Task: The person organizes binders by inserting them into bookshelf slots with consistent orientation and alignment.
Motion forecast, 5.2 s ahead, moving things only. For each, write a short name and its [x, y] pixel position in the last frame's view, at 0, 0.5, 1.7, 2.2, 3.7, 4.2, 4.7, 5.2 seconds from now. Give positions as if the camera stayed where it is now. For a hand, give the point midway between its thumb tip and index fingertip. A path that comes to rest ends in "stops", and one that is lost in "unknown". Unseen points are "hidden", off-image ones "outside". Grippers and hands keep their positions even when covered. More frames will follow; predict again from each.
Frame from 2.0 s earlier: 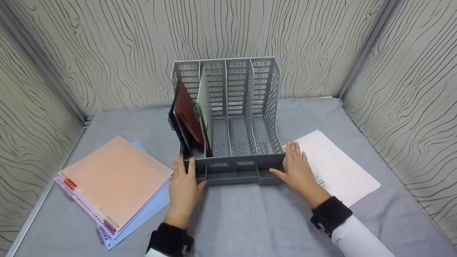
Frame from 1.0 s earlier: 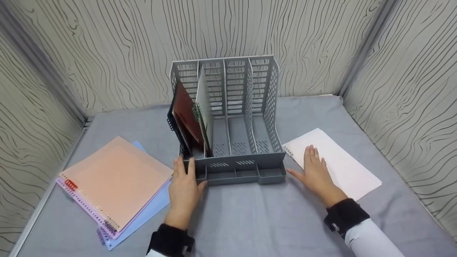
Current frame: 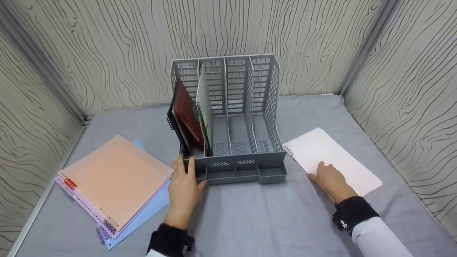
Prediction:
white spiral binder: [333, 161] [333, 163] [336, 161] [340, 158] [328, 128] [323, 127] [321, 123] [318, 120]
right hand: [321, 177] [319, 174] [327, 170] [332, 165] [344, 144] [339, 146] [337, 145] [334, 144]

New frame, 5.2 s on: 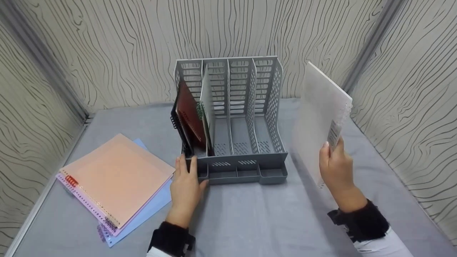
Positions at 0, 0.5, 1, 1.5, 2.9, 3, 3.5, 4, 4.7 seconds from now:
white spiral binder: [321, 121] [318, 118] [311, 117] [301, 116] [277, 117] [274, 118] [264, 121] [258, 121] [256, 120]
right hand: [336, 146] [333, 147] [326, 146] [317, 145] [293, 145] [291, 146] [280, 148] [275, 149] [271, 147]

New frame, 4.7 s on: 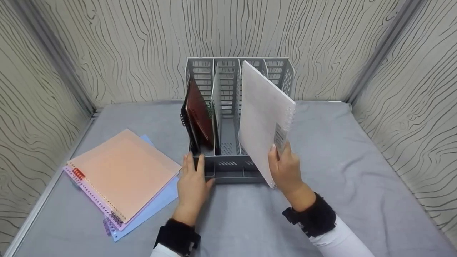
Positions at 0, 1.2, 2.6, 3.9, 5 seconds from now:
white spiral binder: [266, 121] [259, 119] [247, 110] [234, 98] [224, 102]
right hand: [281, 149] [275, 146] [262, 135] [248, 116] [237, 120]

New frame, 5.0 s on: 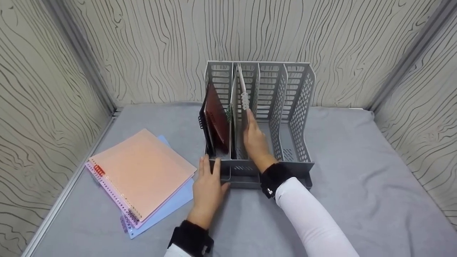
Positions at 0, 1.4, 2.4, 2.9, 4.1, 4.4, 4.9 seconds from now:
left hand: [230, 176] [228, 177] [229, 177] [228, 177] [228, 177] [229, 176] [209, 175]
right hand: [254, 125] [247, 130] [246, 133] [250, 142] [294, 181] stops

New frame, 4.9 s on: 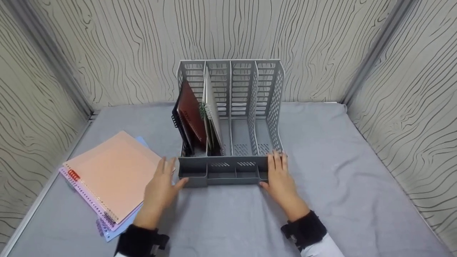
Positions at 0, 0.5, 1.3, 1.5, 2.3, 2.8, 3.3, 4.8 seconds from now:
peach spiral binder: [119, 176] [119, 176] [122, 173] [123, 172] [128, 169] stops
left hand: [187, 173] [136, 189] unknown

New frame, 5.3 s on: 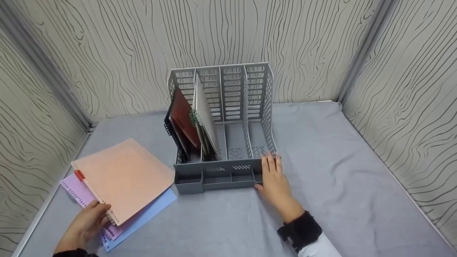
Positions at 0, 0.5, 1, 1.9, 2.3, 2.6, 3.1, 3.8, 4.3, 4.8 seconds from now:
peach spiral binder: [124, 179] [122, 176] [113, 177] [83, 150] [95, 145] [105, 145] [122, 143] [142, 145] [156, 146] [172, 140]
left hand: [117, 208] [113, 206] [108, 207] [93, 198] [105, 197] [115, 197] [129, 197] [142, 196] [151, 194] [164, 189]

